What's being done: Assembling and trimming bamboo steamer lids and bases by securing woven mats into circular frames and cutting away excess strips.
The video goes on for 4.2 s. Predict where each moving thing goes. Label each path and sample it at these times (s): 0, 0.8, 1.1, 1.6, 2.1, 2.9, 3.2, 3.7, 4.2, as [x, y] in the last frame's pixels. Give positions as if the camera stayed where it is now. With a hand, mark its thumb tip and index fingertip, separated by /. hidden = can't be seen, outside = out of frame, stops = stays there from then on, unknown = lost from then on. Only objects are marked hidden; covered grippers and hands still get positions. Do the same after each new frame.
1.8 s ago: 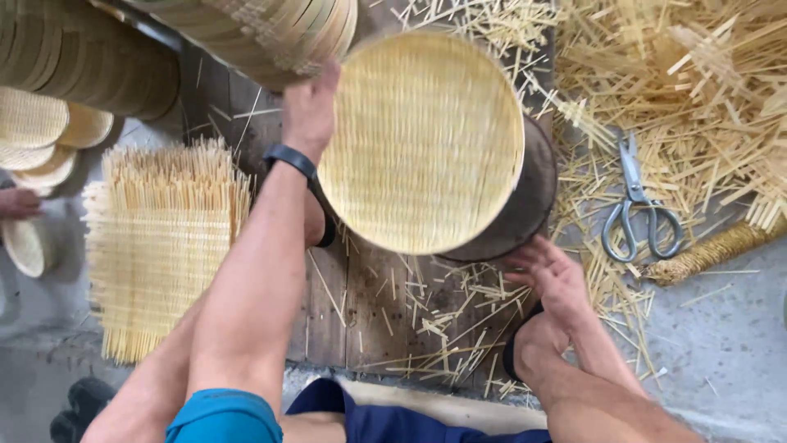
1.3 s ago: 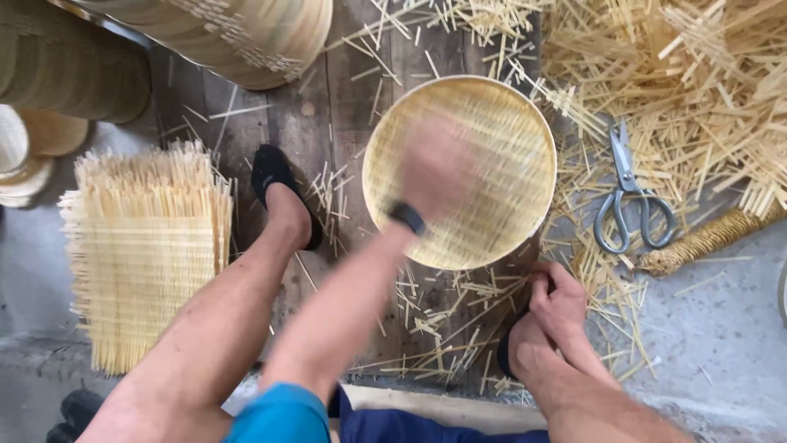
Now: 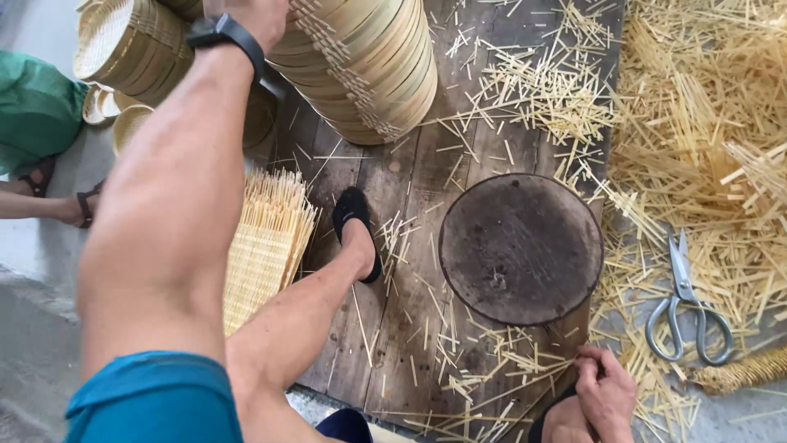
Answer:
square woven bamboo mat: [256, 261] [256, 261] [256, 261] [203, 289] [226, 293] [346, 280] [524, 240] [517, 239] [490, 240]
left hand: [277, 2]/[275, 10] [264, 6]/[269, 13] [304, 249]/[271, 205] [244, 306]/[237, 306] [294, 322]/[276, 306] [317, 308]/[344, 285] [463, 331]/[495, 314] [434, 230]/[427, 223] [418, 233]/[415, 222]
right hand: [589, 358]/[583, 348] [591, 359]/[585, 348] [592, 357]/[585, 346] [597, 359]/[592, 352] [648, 414]/[643, 404] [659, 349]/[638, 339] [635, 272]/[619, 272] [595, 269]/[599, 263] [732, 312]/[753, 316]

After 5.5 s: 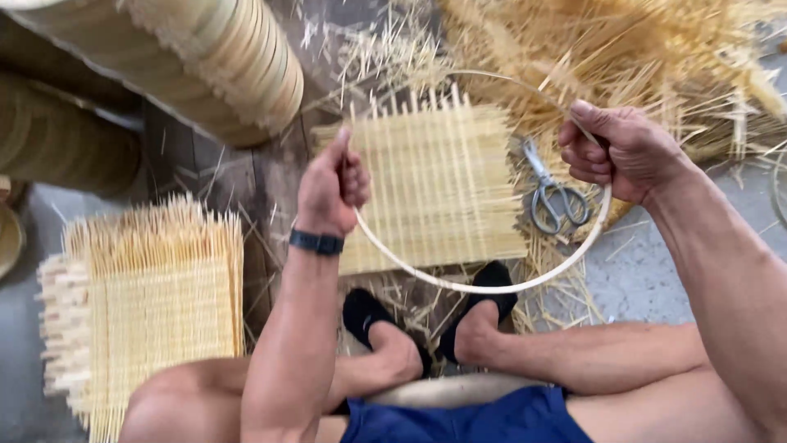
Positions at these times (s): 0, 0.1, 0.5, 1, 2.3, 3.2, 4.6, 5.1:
square woven bamboo mat: [424, 185] [424, 185] [424, 185] [424, 185] [424, 185] [429, 172] [424, 164] [424, 164]
thin bamboo hoop: [477, 181] [472, 191] [434, 153] [423, 175] [419, 163] [423, 139] [425, 163] [425, 163]
left hand: [341, 131]/[353, 162] [339, 131]/[347, 160] [331, 154]/[343, 155] [355, 195]/[350, 178] [360, 182]/[354, 179] [416, 107]/[416, 116] [332, 155]/[343, 159] [330, 163]/[332, 180]
right hand: [580, 107]/[570, 142] [566, 123]/[555, 157] [522, 144]/[522, 127] [491, 168]/[491, 151] [487, 166]/[495, 161] [432, 114]/[431, 103] [523, 134]/[529, 145] [514, 190]/[515, 185]

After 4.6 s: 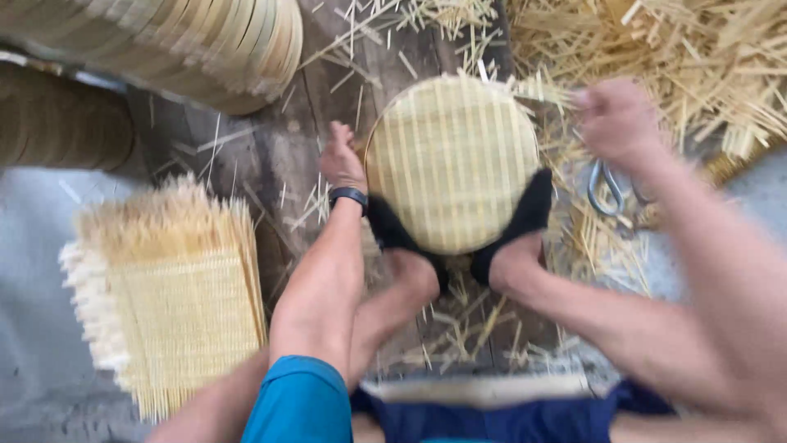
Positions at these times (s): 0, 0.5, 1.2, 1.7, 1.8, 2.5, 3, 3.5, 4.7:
square woven bamboo mat: [451, 164] [451, 164] [461, 132] [469, 158] [468, 156] [461, 167] [461, 165] [460, 180] [457, 174]
thin bamboo hoop: [451, 166] [451, 166] hidden hidden hidden hidden hidden hidden [472, 167]
dark round wooden mold with two battens: hidden hidden [463, 146] [465, 170] [465, 167] [455, 176] [454, 176] [452, 187] [458, 182]
large metal scissors: [612, 172] [612, 172] [612, 172] [612, 172] [612, 172] [612, 172] [603, 184] [555, 156] [549, 137]
left hand: [340, 124]/[354, 125] [336, 137]/[341, 154] [329, 127]/[369, 133] [464, 180]/[406, 154] [455, 182]/[408, 146] [436, 163]/[436, 114] [432, 127]/[407, 118] [490, 198]/[459, 152] [502, 204]/[488, 188]
right hand: [584, 99]/[591, 112] [563, 182]/[566, 171] [586, 115]/[576, 126] [470, 174]/[463, 114] [473, 163]/[456, 117] [603, 163]/[631, 142] [585, 209]/[613, 199] [567, 172]/[579, 164] [564, 156]/[575, 149]

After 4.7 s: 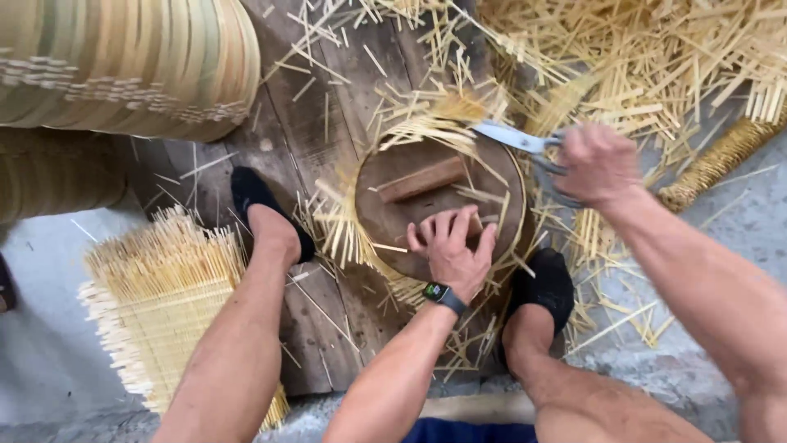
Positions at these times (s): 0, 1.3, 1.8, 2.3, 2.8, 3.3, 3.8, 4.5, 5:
large metal scissors: [541, 146] [547, 146] [532, 148] [510, 146] [508, 150] [504, 144] [542, 155] [490, 149] [506, 151]
left hand: [490, 228]/[474, 210] [477, 215]/[440, 185] [473, 236]/[443, 178] [459, 253]/[458, 189] [437, 258]/[470, 214] [481, 254]/[466, 236] [459, 263]/[447, 255] [480, 222]/[409, 185] [479, 255]/[433, 187]
right hand: [567, 157]/[581, 147] [569, 159]/[591, 149] [553, 145]/[573, 141] [525, 158]/[555, 134] [529, 163]/[557, 145] [534, 150]/[550, 133] [573, 161]/[591, 159] [531, 161]/[547, 137] [542, 163]/[554, 150]

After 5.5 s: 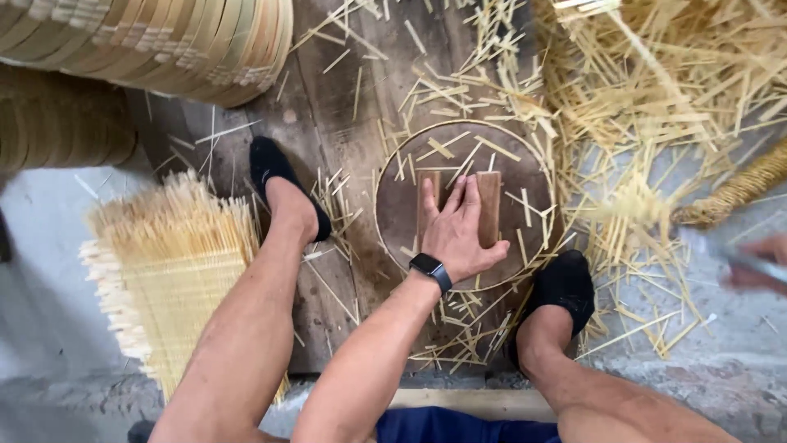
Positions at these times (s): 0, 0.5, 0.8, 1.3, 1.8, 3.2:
thin bamboo hoop: [465, 206] [463, 209] [469, 197] [463, 202] [472, 199] [487, 176]
dark round wooden mold with two battens: [465, 206] [463, 209] [469, 197] [463, 202] [472, 199] [487, 176]
large metal scissors: [732, 255] [784, 33] [650, 102] [646, 109] stops
bunch of bamboo strip offcuts: [633, 203] [687, 91] [738, 34] [738, 34] [738, 34] hidden
left hand: [505, 248]/[465, 175] [491, 251]/[479, 185] [466, 117]/[465, 107] [500, 119]/[487, 112] [399, 164]/[392, 158] [455, 247]/[439, 243]
right hand: [717, 275]/[726, 270] [748, 111]/[775, 101] [642, 143]/[682, 123] [547, 182]/[557, 183] [547, 218]/[564, 213] [572, 199]/[593, 195]

